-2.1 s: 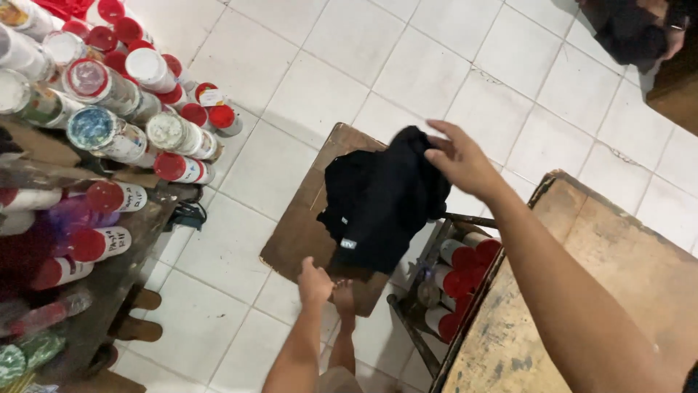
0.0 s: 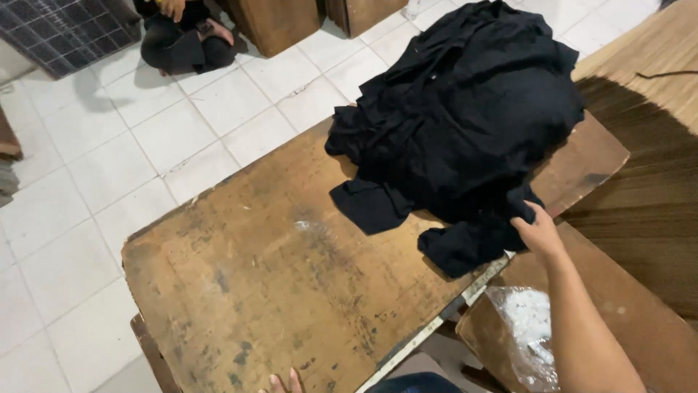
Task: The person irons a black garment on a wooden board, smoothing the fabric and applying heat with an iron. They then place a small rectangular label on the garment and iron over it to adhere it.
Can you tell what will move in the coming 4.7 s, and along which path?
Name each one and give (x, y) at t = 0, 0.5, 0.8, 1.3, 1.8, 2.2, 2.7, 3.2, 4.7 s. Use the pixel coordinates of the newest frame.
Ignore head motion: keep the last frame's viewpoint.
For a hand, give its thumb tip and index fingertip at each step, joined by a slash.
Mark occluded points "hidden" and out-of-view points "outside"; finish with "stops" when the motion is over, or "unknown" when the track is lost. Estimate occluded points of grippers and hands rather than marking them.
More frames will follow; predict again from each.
plain black T-shirt: (480, 235) (407, 295) (365, 319) (361, 305) (330, 299) (324, 303) (326, 298) (307, 327) (302, 290)
left hand: (330, 382)/(293, 358) (350, 338)/(339, 310) (300, 372)/(299, 353) (323, 378)/(315, 367) outside (295, 382)/(280, 369) (289, 357)/(271, 344) (326, 313)/(326, 317) outside/(255, 364)
right hand: (508, 221)/(519, 202) (451, 305)/(430, 223) (420, 317)/(412, 260) (389, 280)/(400, 268) (432, 259)/(425, 245) (387, 266)/(384, 252) (355, 235)/(353, 229) (357, 312)/(359, 307) (322, 336)/(319, 335)

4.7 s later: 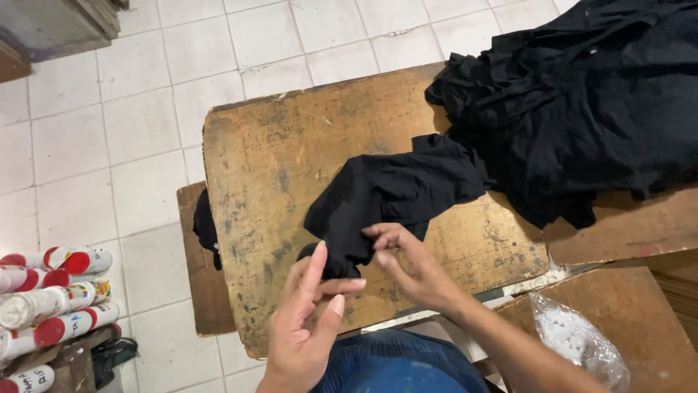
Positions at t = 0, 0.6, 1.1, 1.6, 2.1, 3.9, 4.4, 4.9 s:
plain black T-shirt: (382, 202) (389, 239) (395, 227) (396, 235) (390, 262) (416, 317) (312, 170) (392, 190)
left hand: (340, 299)/(321, 247) (314, 256)/(321, 256) (345, 260)/(349, 248) (349, 270)/(359, 255) (304, 304)/(315, 286) (187, 349)/(196, 345) outside outside/(248, 365)
right hand: (380, 255)/(376, 253) (408, 264)/(398, 246) (423, 274)/(416, 251) (443, 252)/(445, 267) (456, 302)/(467, 300) (587, 253)/(569, 240) unknown

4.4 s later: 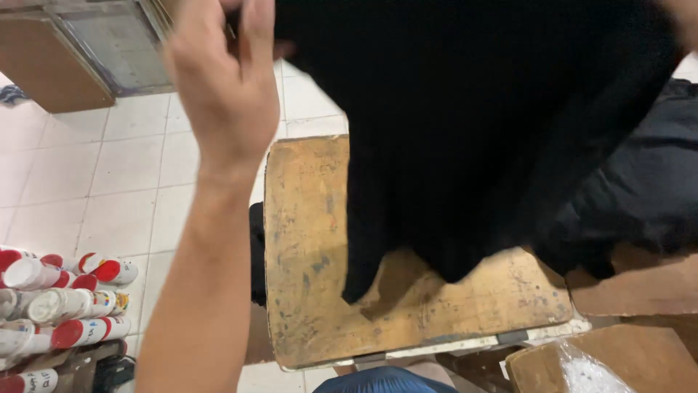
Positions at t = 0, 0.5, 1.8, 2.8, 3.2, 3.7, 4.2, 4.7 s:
plain black T-shirt: (469, 120) (457, 201) (408, 202) (404, 203) (401, 200) (400, 199) (402, 209) (400, 210)
left hand: outside/(255, 40) (360, 330)/(345, 305) (333, 269)/(327, 261) (331, 263)/(328, 258) (330, 258)/(326, 256) (332, 294)/(315, 279) (375, 288)/(376, 262) (379, 339)/(393, 305)

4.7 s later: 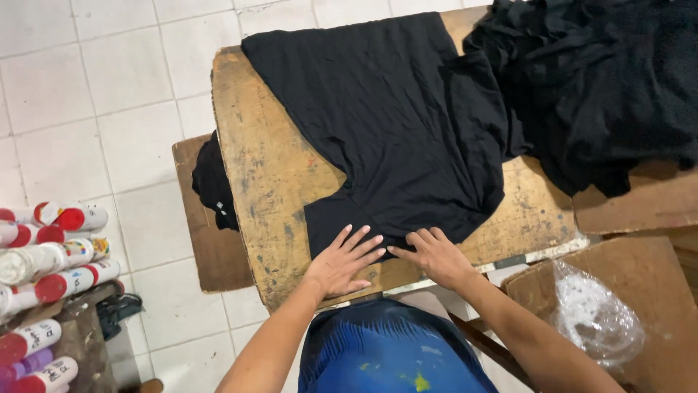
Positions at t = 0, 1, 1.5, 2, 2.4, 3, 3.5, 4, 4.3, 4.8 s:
silver and grey clothes iron: hidden outside outside (596, 385) (542, 341) (343, 253) (339, 246) (348, 255) (354, 261) (361, 276)
left hand: (371, 286)/(385, 250) (381, 285)/(391, 251) (369, 318)/(380, 295) (366, 323)/(356, 301) (320, 281)/(301, 256) (306, 274)/(295, 240) (313, 271)/(293, 237) (315, 269)/(292, 233) (315, 268)/(291, 232) (319, 272)/(293, 235)
right hand: (412, 258)/(397, 251) (474, 352)/(467, 337) unknown

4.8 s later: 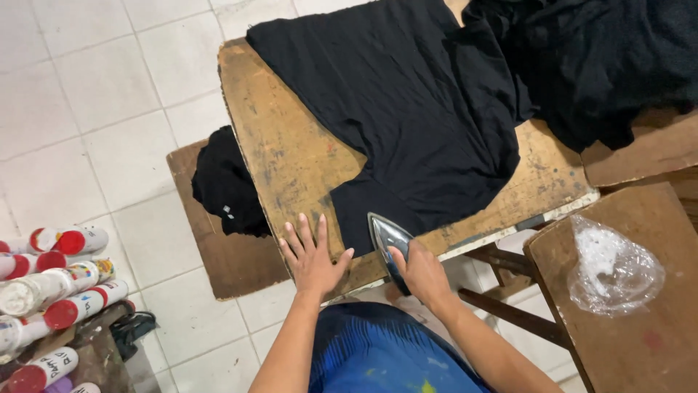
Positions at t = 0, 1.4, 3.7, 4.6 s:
plain black T-shirt: (401, 118) (401, 118) (584, 142) (461, 153)
silver and grey clothes iron: (394, 250) (671, 341) hidden hidden
left hand: (354, 251)/(321, 218) (352, 247)/(341, 240) (470, 198)/(464, 168) (368, 227)/(342, 220)
right hand: (391, 252)/(408, 258) (680, 366)/(655, 367) unknown

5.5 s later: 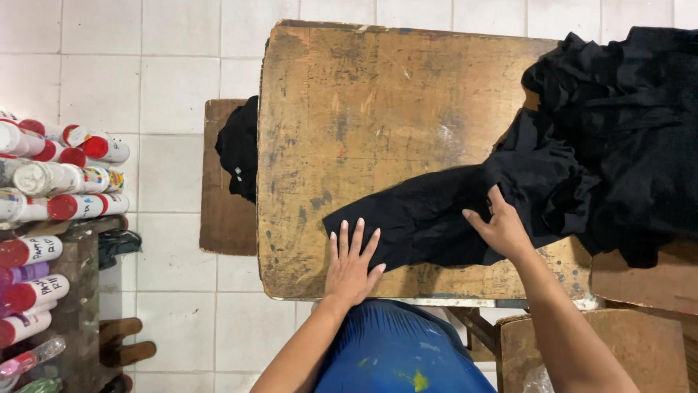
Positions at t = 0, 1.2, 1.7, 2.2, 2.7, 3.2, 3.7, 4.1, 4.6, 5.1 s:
plain black T-shirt: (469, 213) outside (484, 211) (482, 219) stops
left hand: (382, 266)/(375, 230) outside (356, 226)/(341, 207) (355, 248)/(339, 218) (342, 218)/(347, 201) (382, 244)/(384, 213) (399, 266)/(392, 225) (405, 270)/(396, 228) stops

